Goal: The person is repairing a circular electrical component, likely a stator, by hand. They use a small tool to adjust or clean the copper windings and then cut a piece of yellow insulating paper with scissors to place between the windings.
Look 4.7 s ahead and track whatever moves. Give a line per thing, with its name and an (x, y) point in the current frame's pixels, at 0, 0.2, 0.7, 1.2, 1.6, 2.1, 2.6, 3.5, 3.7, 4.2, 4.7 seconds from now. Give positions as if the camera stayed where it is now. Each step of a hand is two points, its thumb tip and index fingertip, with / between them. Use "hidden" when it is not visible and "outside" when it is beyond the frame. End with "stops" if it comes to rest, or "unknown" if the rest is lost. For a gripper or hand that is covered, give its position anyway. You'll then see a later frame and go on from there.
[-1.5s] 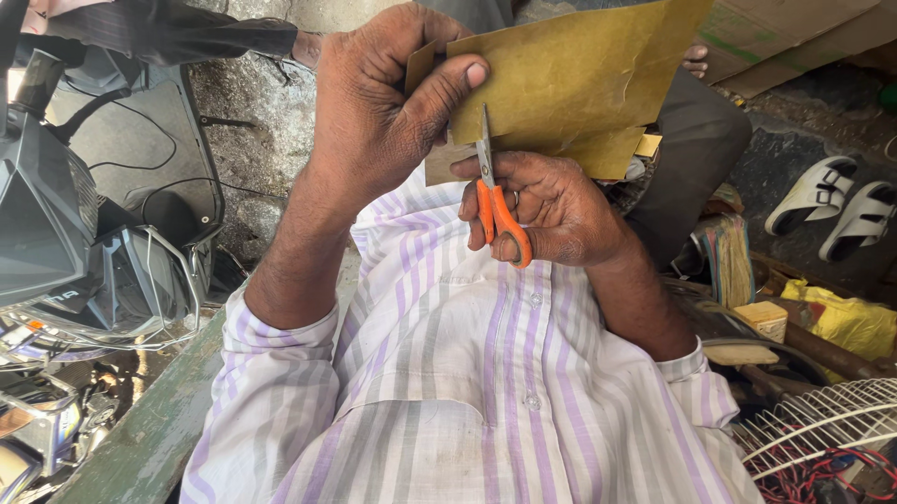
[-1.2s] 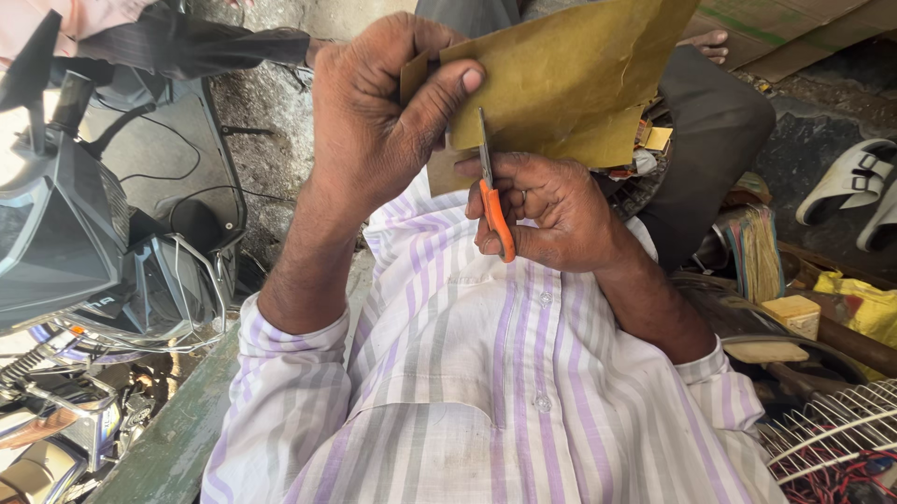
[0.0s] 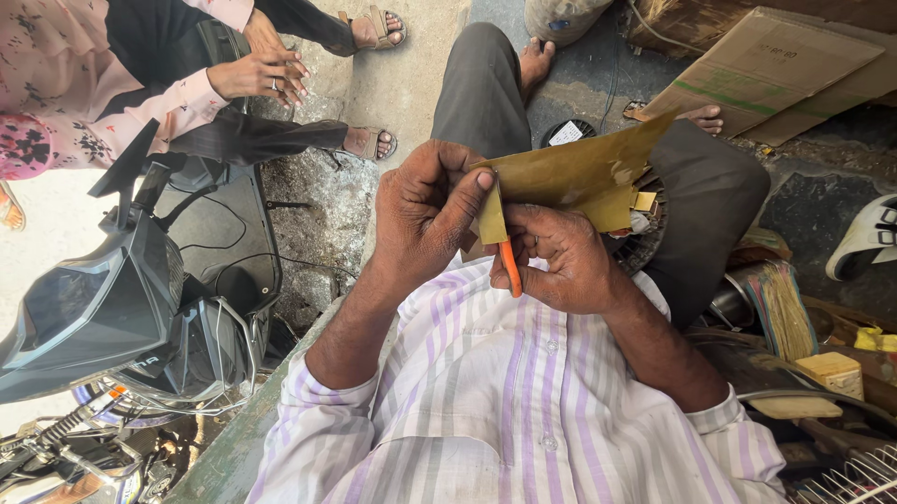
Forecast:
orange-handled scissors: (507, 252) (510, 249) (505, 260) (588, 284) (611, 284) (618, 290) (622, 312) (700, 266) (720, 255) stops
large yellow insulating paper sheet: (575, 175) (584, 178) (587, 205) (502, 109) (578, 162) (774, 342) hidden hidden hidden hidden hidden
small yellow insulating paper strip: hidden hidden hidden hidden hidden hidden hidden hidden hidden (673, 227) (692, 220)
left hand: (480, 175)/(480, 174) (488, 181)/(485, 184) (515, 205)/(499, 214) (409, 122)/(410, 135) (502, 158)/(492, 158) (674, 288)/(680, 269) (888, 488)/outside (662, 321)/(718, 312) (669, 275)/(703, 262) (657, 237)/(671, 221) (671, 260)/(698, 225)
right hand: (493, 275)/(484, 228) (498, 275)/(490, 212) (499, 279)/(495, 254) (600, 301)/(585, 255) (630, 294)/(628, 289) (618, 305)/(628, 261) (595, 347)/(609, 309) (660, 322)/(677, 294) (642, 285)/(653, 260) (674, 249)/(690, 239) (682, 246)/(695, 230)

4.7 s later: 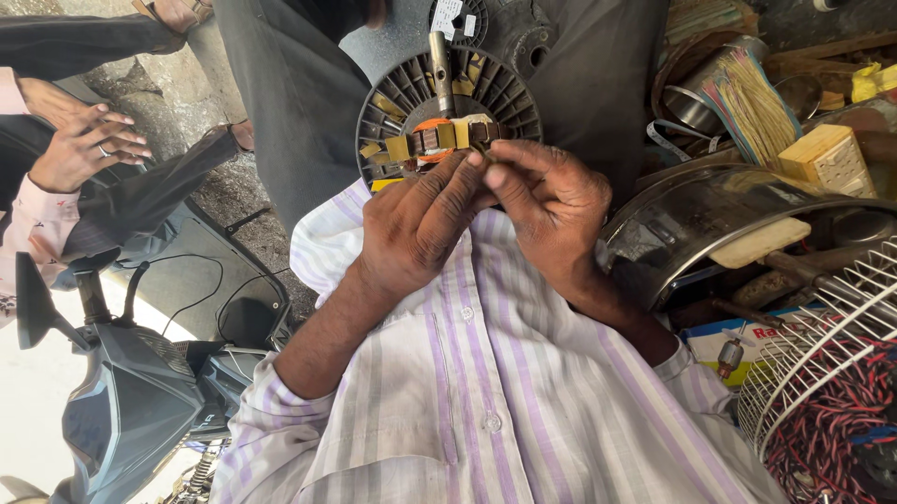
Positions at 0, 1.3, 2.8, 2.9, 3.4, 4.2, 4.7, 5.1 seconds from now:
small yellow insulating paper strip: (479, 143) (472, 129) (570, 99) (565, 73) (496, 95) stops
small yellow blade tool: (384, 183) hidden (418, 177) (422, 181) hidden hidden hidden hidden
left hand: (483, 201)/(473, 158) (447, 153)/(404, 70) (396, 216)/(395, 185) (396, 217)/(397, 188) (407, 210)/(404, 202) (464, 183)/(457, 143) (469, 192)/(458, 135) (461, 184)/(451, 133)
right hand: (491, 173)/(496, 147) (467, 151)/(477, 84) (577, 142)/(573, 103) (552, 121)/(542, 92) (474, 160)/(477, 122) stops

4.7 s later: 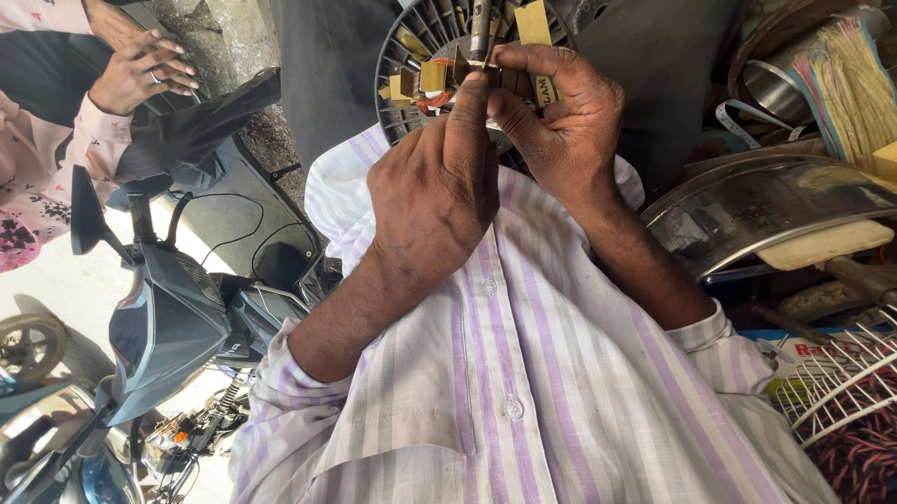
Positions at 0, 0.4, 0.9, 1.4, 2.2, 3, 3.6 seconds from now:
small yellow insulating paper strip: (533, 24) (533, 24) (533, 24) (533, 24) (533, 24) (533, 24) (573, 24)
circular stator with metal shaft: (476, 84) (477, 81) (474, 76) (464, 83) (459, 88) (473, 92) (441, 95)
small yellow blade tool: hidden hidden hidden hidden (452, 159) (431, 164) (411, 169)
left hand: (481, 140)/(471, 66) (473, 130)/(462, 63) (486, 140)/(470, 67) (468, 159)/(462, 89) (415, 204)/(426, 165) (466, 131)/(471, 106) (429, 92)/(388, 18)
right hand: (488, 98)/(502, 54) (484, 98)/(502, 57) (486, 96)/(500, 54) (484, 106)/(490, 63) (496, 113)/(498, 57) (478, 123)/(487, 64) (568, 74)/(559, 13)

